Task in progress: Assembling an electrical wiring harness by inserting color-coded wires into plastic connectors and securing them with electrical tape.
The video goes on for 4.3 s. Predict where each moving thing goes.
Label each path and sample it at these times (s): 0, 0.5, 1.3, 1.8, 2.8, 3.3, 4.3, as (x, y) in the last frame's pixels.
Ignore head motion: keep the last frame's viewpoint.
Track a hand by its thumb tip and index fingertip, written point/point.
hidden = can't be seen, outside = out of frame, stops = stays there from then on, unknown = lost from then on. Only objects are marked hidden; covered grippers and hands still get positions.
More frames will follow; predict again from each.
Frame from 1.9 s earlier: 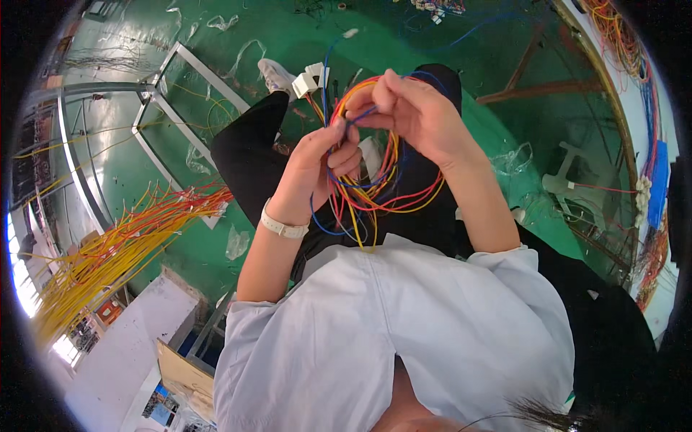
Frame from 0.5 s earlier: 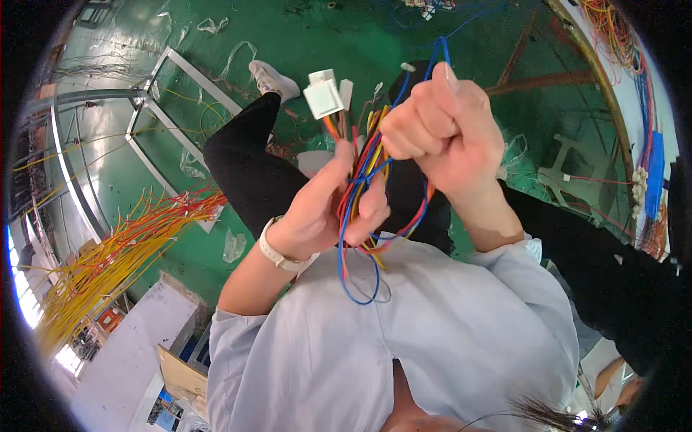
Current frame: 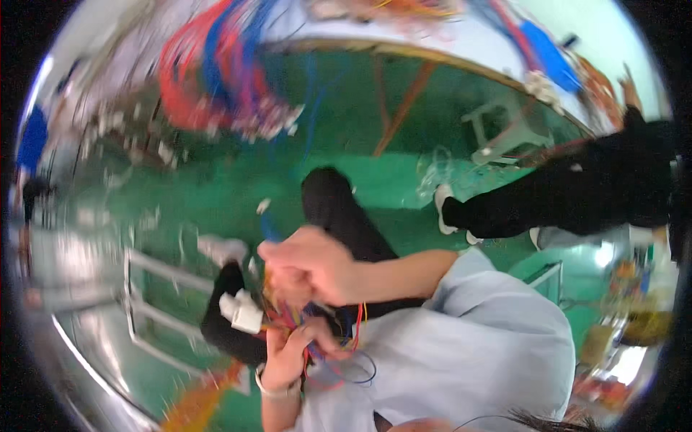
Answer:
coiled multicolor wire harness: (297, 319) (263, 257) outside hidden hidden hidden hidden
yellow and red wire harness with white connector: hidden hidden hidden hidden (89, 239) (301, 266) (232, 257)
left hand: (309, 326)/(322, 339) (244, 258)/(261, 222) (225, 372)/(232, 361) unknown
right hand: (272, 246)/(314, 274) (281, 266)/(284, 261) outside (265, 203)/(258, 184) (250, 254)/(237, 242) (291, 170)/(303, 186) (240, 244)/(247, 260)

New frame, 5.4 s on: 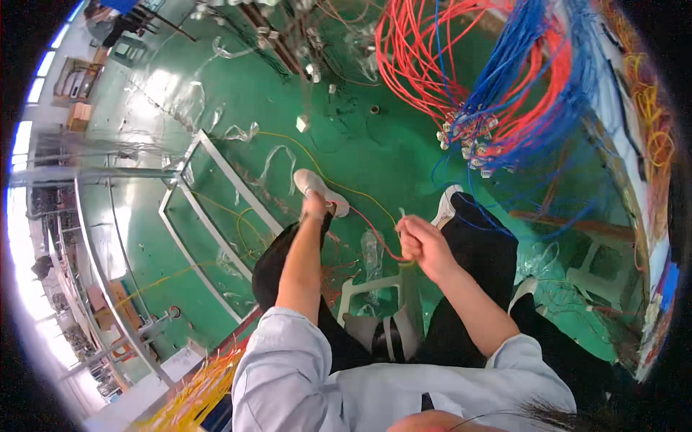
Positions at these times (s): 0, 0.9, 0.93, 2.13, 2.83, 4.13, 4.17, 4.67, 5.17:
yellow and red wire harness with white connector: (402, 238) (354, 339) (352, 347) (357, 377) (355, 369) (322, 314) (325, 315) (291, 306) (252, 171)
left hand: (342, 188)/(336, 191) (331, 353)/(334, 348) (324, 353)/(331, 347) (350, 363)/(364, 371) (358, 377)/(363, 358) (339, 313)/(343, 314) (340, 315)/(343, 316) (302, 301)/(307, 300) (261, 166)/(269, 163)
right hand: (422, 220)/(416, 228) (374, 347)/(374, 345) (373, 356)/(372, 353) (393, 384)/(394, 390) (378, 377)/(381, 376) (376, 320)/(374, 304) (378, 307)/(374, 288) (347, 8)/(368, 27) outside

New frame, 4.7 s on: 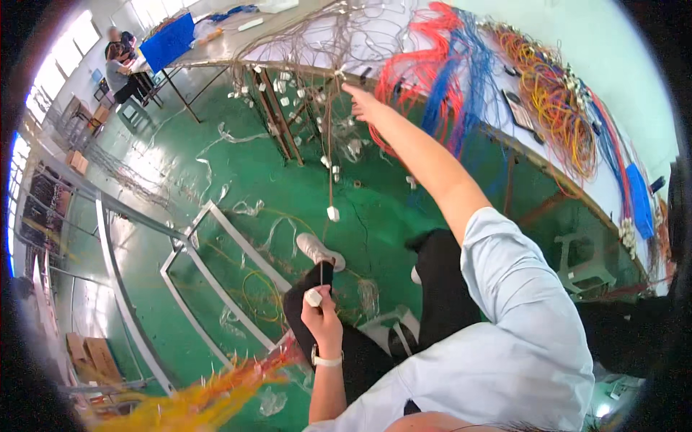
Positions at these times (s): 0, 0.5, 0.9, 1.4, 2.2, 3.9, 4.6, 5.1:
yellow and red wire harness with white connector: (314, 298) (264, 198) (236, 310) (350, 355) (326, 322) hidden outside (286, 362)
brown wire with small white connector: hidden hidden (370, 83) (370, 202) (357, 288) (186, 399) outside (367, 361)
left hand: (324, 290)/(327, 290) (273, 194)/(279, 192) (236, 302)/(243, 300) (362, 355)/(368, 348) (337, 310)/(358, 299) outside outside (300, 351)/(309, 342)
right hand: (340, 82)/(346, 98) (410, 21)/(416, 24) (373, 48)/(378, 50) (358, 101)/(360, 106) (392, 319)/(391, 308) (359, 249)/(360, 249) (346, 90)/(325, 92) (378, 382)/(380, 385)

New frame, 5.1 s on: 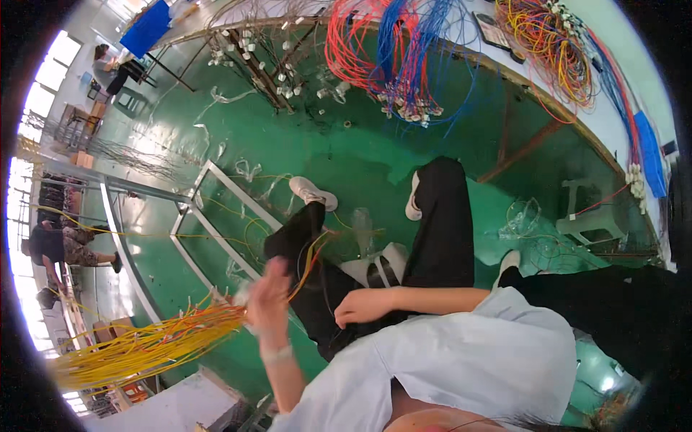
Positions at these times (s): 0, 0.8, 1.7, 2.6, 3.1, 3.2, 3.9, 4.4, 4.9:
yellow and red wire harness with white connector: (244, 297) (309, 256) (338, 228) (339, 246) (352, 254) (352, 253) (371, 249) (353, 209) (301, 295)
brown wire with small white connector: (327, 297) (370, 298) (348, 217) (348, 235) (362, 243) (362, 243) hidden hidden hidden
red and blue wires with white connector: hidden hidden hidden (408, 116) (400, 112) (402, 113) (395, 194) (378, 191) (337, 240)
left hand: (256, 285)/(265, 277) (323, 248)/(332, 252) (346, 219)/(358, 227) (352, 235)/(367, 235) (368, 247)/(381, 243) (368, 246)/(381, 242) (381, 236)/(377, 222) (371, 201)/(370, 215) (316, 284)/(316, 281)
right hand: (342, 321)/(347, 325) (337, 172)/(332, 179) (356, 204)/(349, 211) (404, 117)/(412, 109) (392, 116)/(400, 111) (394, 116)/(400, 112) (386, 202)/(378, 209) (407, 183)/(400, 175) (323, 270)/(326, 273)

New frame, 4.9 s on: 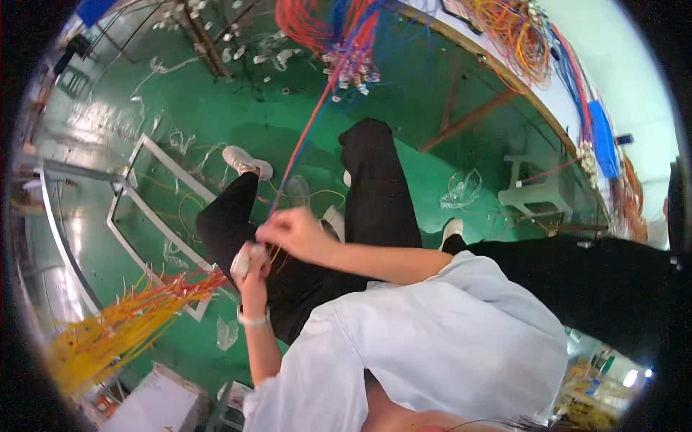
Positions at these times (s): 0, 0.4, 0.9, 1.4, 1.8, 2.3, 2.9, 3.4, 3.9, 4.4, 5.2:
yellow and red wire harness with white connector: (242, 262) (216, 266) (227, 206) (242, 208) (231, 201) (256, 194) (241, 170) (223, 171) (257, 162) (235, 169) (257, 179)
red and blue wires with white connector: (279, 197) (232, 217) (264, 196) (276, 186) (265, 183) (281, 175) (278, 141) (256, 137) (296, 148) (285, 157) (299, 177)
left hand: (258, 249)/(258, 245) (225, 252)/(227, 248) (242, 193)/(259, 188) (260, 188)/(268, 181) (250, 187)/(264, 180) (270, 173)/(279, 175) (244, 156)/(278, 141) (222, 157)/(235, 154) (267, 150)/(278, 162) (242, 160)/(250, 163) (272, 173)/(288, 172)
right hand: (265, 231)/(268, 235) (268, 258)/(259, 246) (282, 191)/(276, 175) (289, 178)/(299, 162) (283, 176)/(286, 166) (294, 172)/(294, 168) (276, 189)/(281, 178) (326, 180)/(327, 194) (377, 181)/(377, 183) (419, 146)/(420, 154) (314, 158)/(313, 162)

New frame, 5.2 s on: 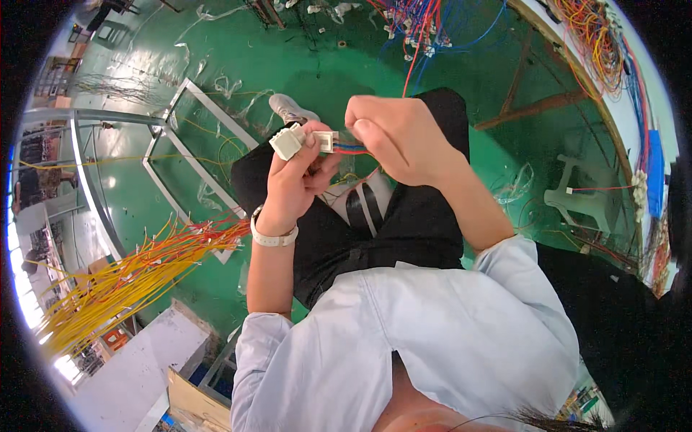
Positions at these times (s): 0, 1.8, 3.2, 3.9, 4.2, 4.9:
yellow and red wire harness with white connector: (292, 141) (306, 138) (306, 118) (339, 135) (344, 136) (371, 136)
red and blue wires with white connector: (341, 145) (361, 127) (343, 83) (363, 116) (367, 115) (385, 114)
black electrical tape roll: hidden (580, 20) (358, 156) (391, 144) (394, 144) (412, 143)
left hand: (311, 136)/(329, 136) (325, 120)/(329, 132) (324, 103)/(326, 101) (353, 118)/(359, 121) (363, 117)/(363, 122) (384, 123)/(378, 116)
right hand: (361, 127)/(360, 130) (439, 39)/(443, 34) (364, 142)/(364, 134) (377, 101)/(384, 97) (377, 99)/(385, 94) (397, 89)/(398, 85)

